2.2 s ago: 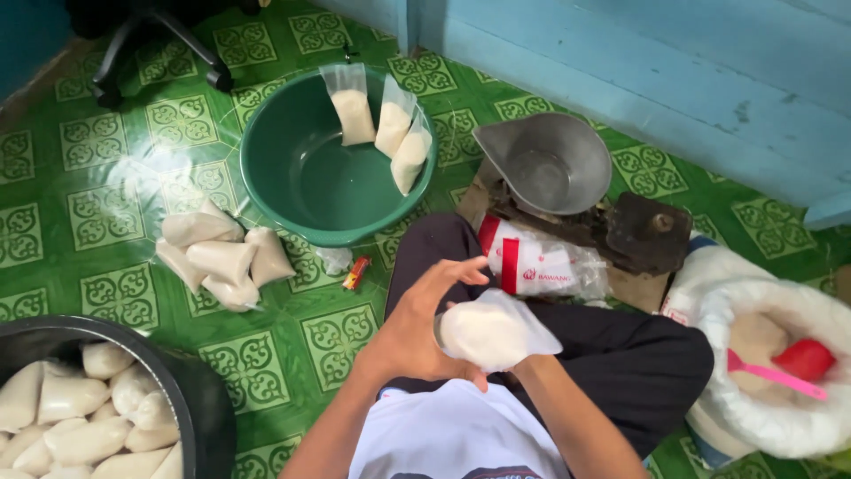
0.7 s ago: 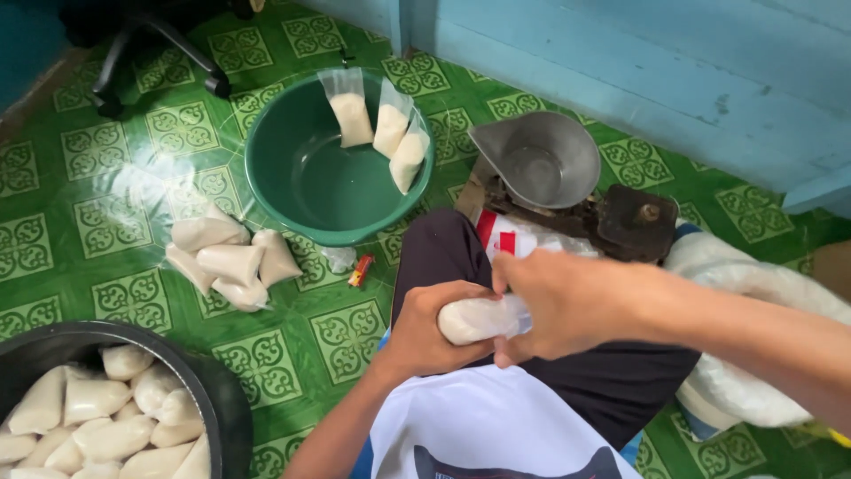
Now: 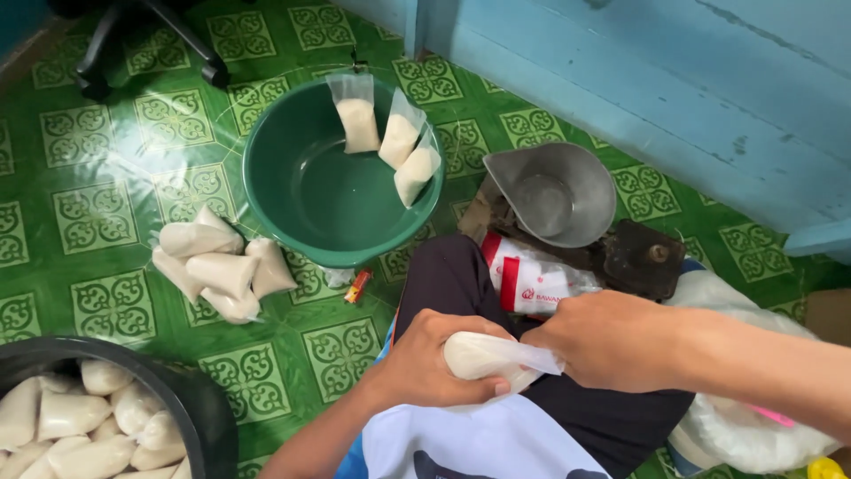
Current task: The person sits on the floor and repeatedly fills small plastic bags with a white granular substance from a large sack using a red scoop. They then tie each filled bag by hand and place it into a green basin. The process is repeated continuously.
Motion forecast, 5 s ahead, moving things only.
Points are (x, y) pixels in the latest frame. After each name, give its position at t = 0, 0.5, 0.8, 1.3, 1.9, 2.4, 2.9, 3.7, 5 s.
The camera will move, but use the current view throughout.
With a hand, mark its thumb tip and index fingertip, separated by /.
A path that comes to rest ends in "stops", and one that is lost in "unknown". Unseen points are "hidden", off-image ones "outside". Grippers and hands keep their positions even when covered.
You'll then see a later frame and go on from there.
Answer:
small plastic bag of white granules: (487, 358) (497, 341) (472, 297) (469, 272) (473, 266) (470, 262) (472, 271) (471, 269) (471, 283)
left hand: (506, 385)/(510, 350) (508, 364)/(511, 327) (487, 314)/(492, 269) (453, 265)/(465, 261) (465, 256)/(464, 251) (454, 247)/(453, 243) (477, 285)/(460, 242) (447, 264)/(441, 262) (463, 275)/(450, 270)
right hand: (573, 356)/(556, 369) (581, 339)/(584, 341) (515, 299)/(522, 292) (496, 268)/(495, 267) (500, 253)/(500, 251) (494, 243)/(494, 246) (489, 247)/(491, 249) (498, 256)/(501, 256) (476, 283)/(484, 261)

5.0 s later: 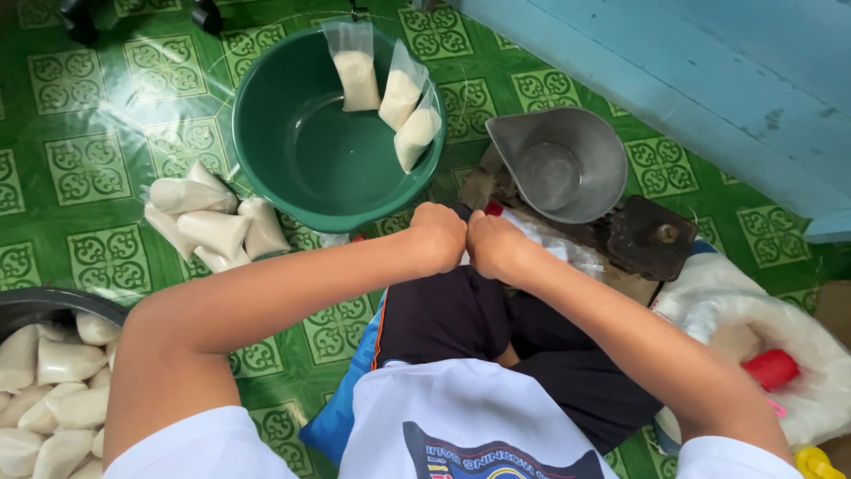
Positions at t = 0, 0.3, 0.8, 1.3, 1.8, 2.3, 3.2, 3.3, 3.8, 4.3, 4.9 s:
left hand: (455, 249)/(444, 243) (461, 255)/(444, 245) (445, 245)/(436, 245) (444, 251)/(432, 250) (437, 254)/(433, 256) (431, 244)/(430, 253) (450, 246)/(441, 248) (449, 244)/(442, 247) (441, 248)/(437, 251) (459, 262)/(432, 280) (469, 261)/(441, 283)
right hand: (470, 257)/(480, 234) (475, 249)/(482, 235) (481, 242)/(486, 254) (462, 255)/(478, 252) (471, 251)/(483, 250) (481, 245)/(488, 243) (485, 236)/(488, 243) (484, 236)/(488, 243) (485, 244)/(490, 253) (473, 262)/(502, 277) (482, 279)/(500, 281)

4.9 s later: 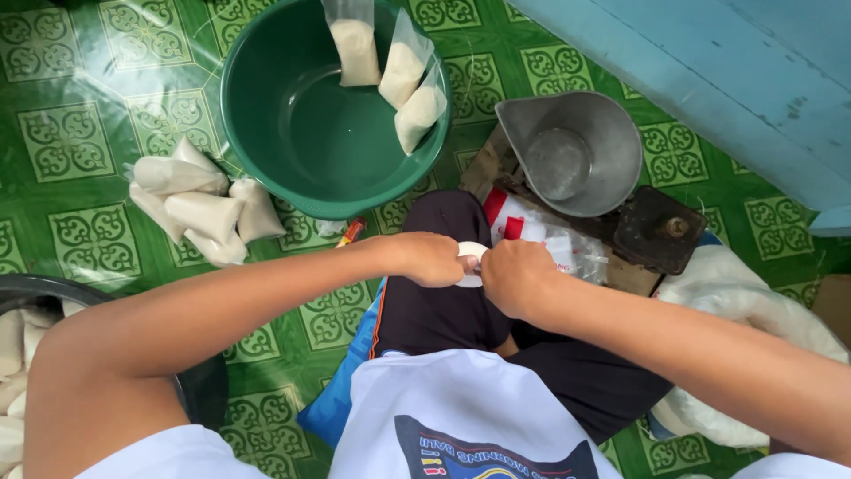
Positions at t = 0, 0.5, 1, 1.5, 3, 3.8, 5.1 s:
small plastic bag of white granules: (469, 263) (464, 267) (462, 273) (458, 278) (627, 267) (518, 290) (501, 284)
left hand: (475, 257)/(444, 278) (473, 246)/(452, 284) (459, 256)/(457, 277) (454, 286)/(456, 297) (610, 331)/(586, 331) (465, 225)/(460, 253) (490, 248)/(473, 250)
right hand: (486, 273)/(505, 274) (473, 254)/(499, 278) (472, 248)/(486, 277) (469, 282)/(481, 296) (541, 269)/(539, 290) (558, 239)/(569, 247) (531, 258)/(538, 261)

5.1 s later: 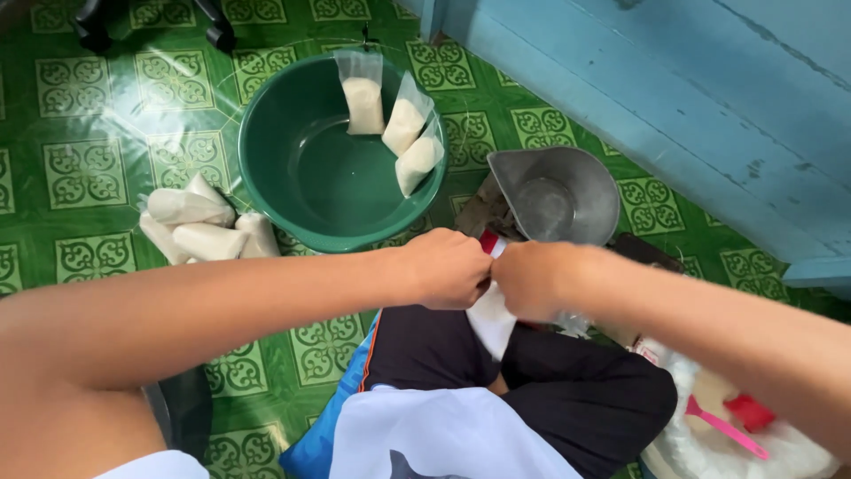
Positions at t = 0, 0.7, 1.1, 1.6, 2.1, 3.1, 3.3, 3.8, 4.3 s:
small plastic bag of white granules: (491, 317) (478, 256) (450, 272) (443, 268) (444, 277) (609, 303) (616, 390) (464, 211) (453, 261)
left hand: (480, 282)/(464, 284) (472, 257)/(451, 273) (446, 268)/(428, 290) (440, 262)/(428, 285) (439, 270)/(432, 288) (582, 357)/(556, 339) (582, 418)/(522, 385) (471, 249)/(458, 243) (447, 251)/(435, 269)
right hand: (518, 294)/(524, 297) (496, 257)/(506, 275) (466, 272)/(469, 292) (451, 271)/(453, 294) (461, 278)/(459, 295) (530, 284)/(525, 310) (548, 306)/(527, 315) (520, 223)/(532, 240) (470, 254)/(479, 282)

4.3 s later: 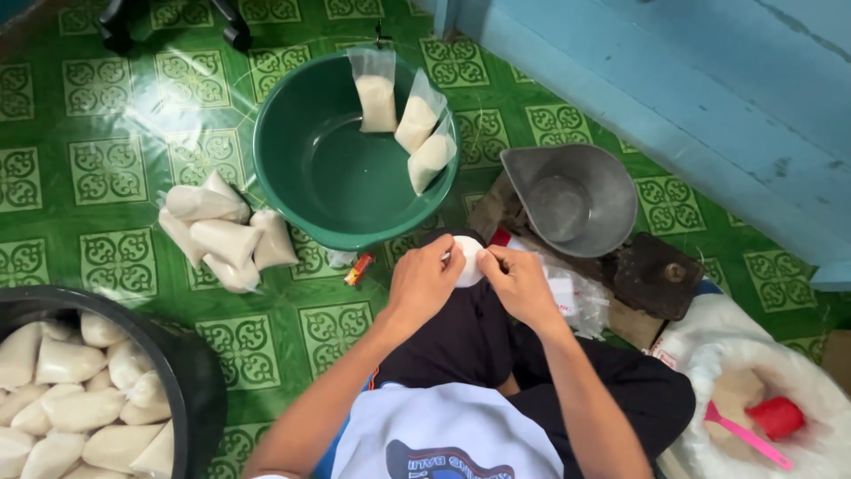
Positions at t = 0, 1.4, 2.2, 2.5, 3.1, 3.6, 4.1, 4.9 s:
small plastic bag of white granules: (465, 261) (450, 276) (452, 281) (453, 282) (451, 281) (451, 279) (453, 279) (457, 283)
left hand: (459, 251)/(447, 269) (442, 268)/(437, 283) (448, 271)/(444, 287) (448, 283)/(449, 282) (452, 275)/(434, 269) (458, 272)/(451, 270) (458, 272)/(451, 273) (457, 275)/(457, 264)
right hand: (483, 254)/(491, 282) (465, 269)/(465, 291) (472, 270)/(465, 289) (475, 283)/(457, 286) (453, 278)/(454, 270) (470, 269)/(472, 255) (463, 269)/(459, 264) (473, 268)/(462, 274)

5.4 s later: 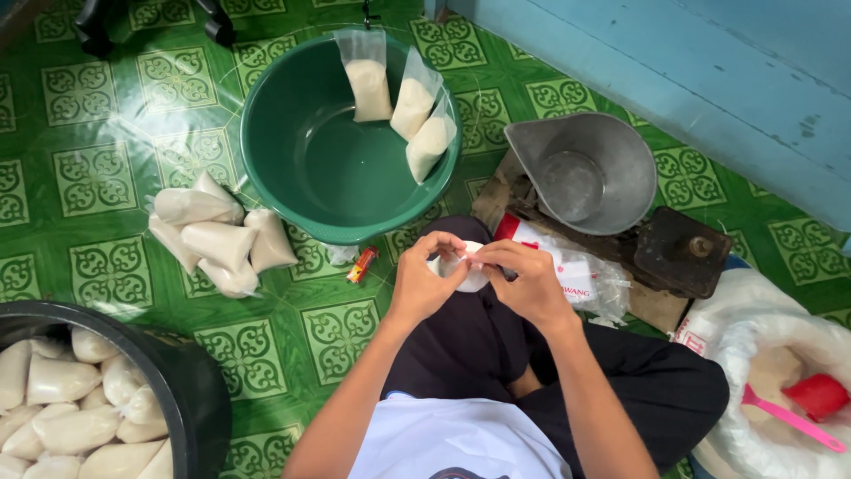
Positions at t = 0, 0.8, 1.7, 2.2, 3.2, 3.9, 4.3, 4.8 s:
small plastic bag of white granules: (467, 267) (462, 271) (461, 276) (463, 276) (460, 273) (470, 291) (465, 272) (460, 274)
left hand: (468, 265)/(464, 250) (464, 256)/(478, 253) (465, 278)/(463, 270) (464, 272)/(457, 279) (454, 265)/(456, 265) (472, 270)/(468, 272) (463, 245)/(459, 262) (445, 251)/(444, 269)
right hand: (476, 262)/(474, 263) (470, 263)/(475, 272) (474, 264)/(476, 277) (479, 264)/(476, 273) (477, 275)/(477, 274) (488, 275)/(483, 275) (475, 269)/(480, 273) (474, 271)/(486, 278)

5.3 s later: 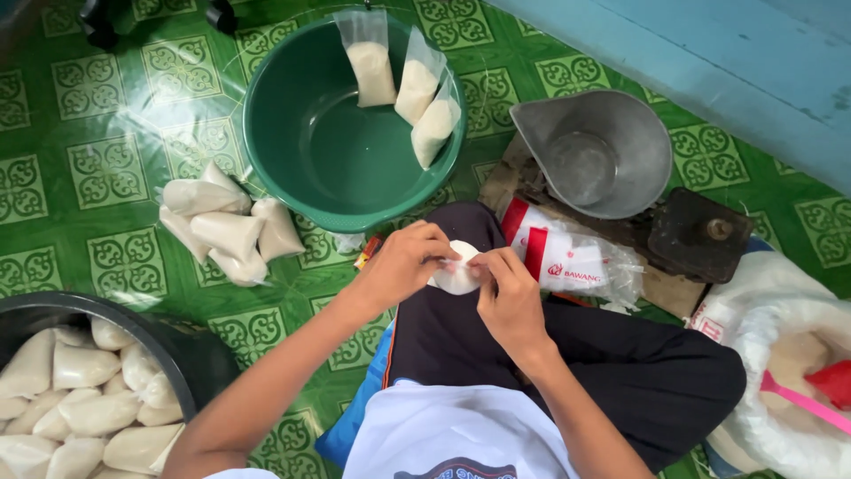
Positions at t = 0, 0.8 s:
left hand: (448, 265)/(453, 262) (465, 266)/(461, 284)

